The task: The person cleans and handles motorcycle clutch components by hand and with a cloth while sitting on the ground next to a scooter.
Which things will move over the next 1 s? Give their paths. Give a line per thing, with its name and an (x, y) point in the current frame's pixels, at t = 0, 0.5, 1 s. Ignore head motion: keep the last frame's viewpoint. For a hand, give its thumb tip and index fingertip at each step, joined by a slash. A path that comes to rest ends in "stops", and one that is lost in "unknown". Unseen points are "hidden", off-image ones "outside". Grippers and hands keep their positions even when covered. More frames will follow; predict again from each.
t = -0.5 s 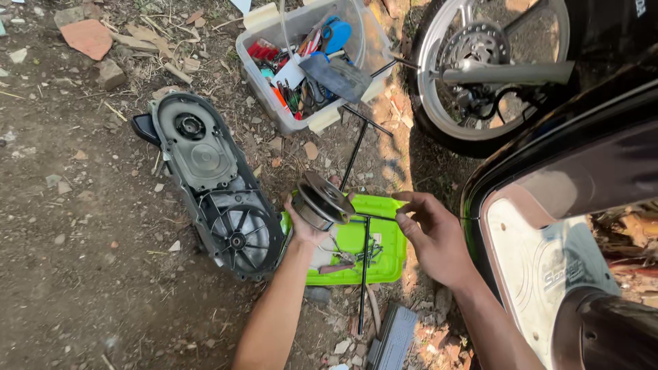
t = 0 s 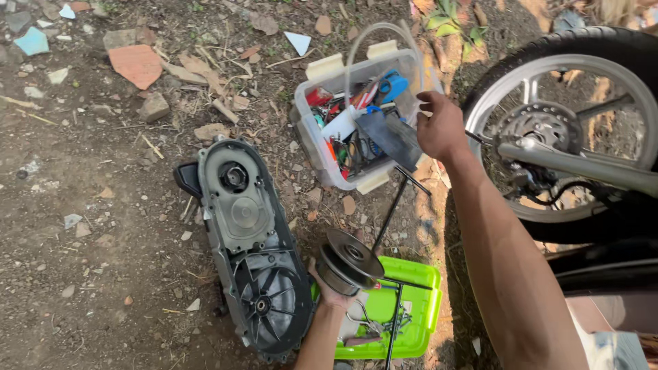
metal clutch pulley assembly: (350, 262) (350, 277) (335, 260)
small blue plastic container: (391, 87) (394, 97) (426, 107)
left hand: (305, 255)/(337, 229) (305, 270)/(342, 241) (299, 249)/(337, 229)
right hand: (419, 116)/(419, 100) (417, 123)/(413, 100) (436, 135)/(446, 135)

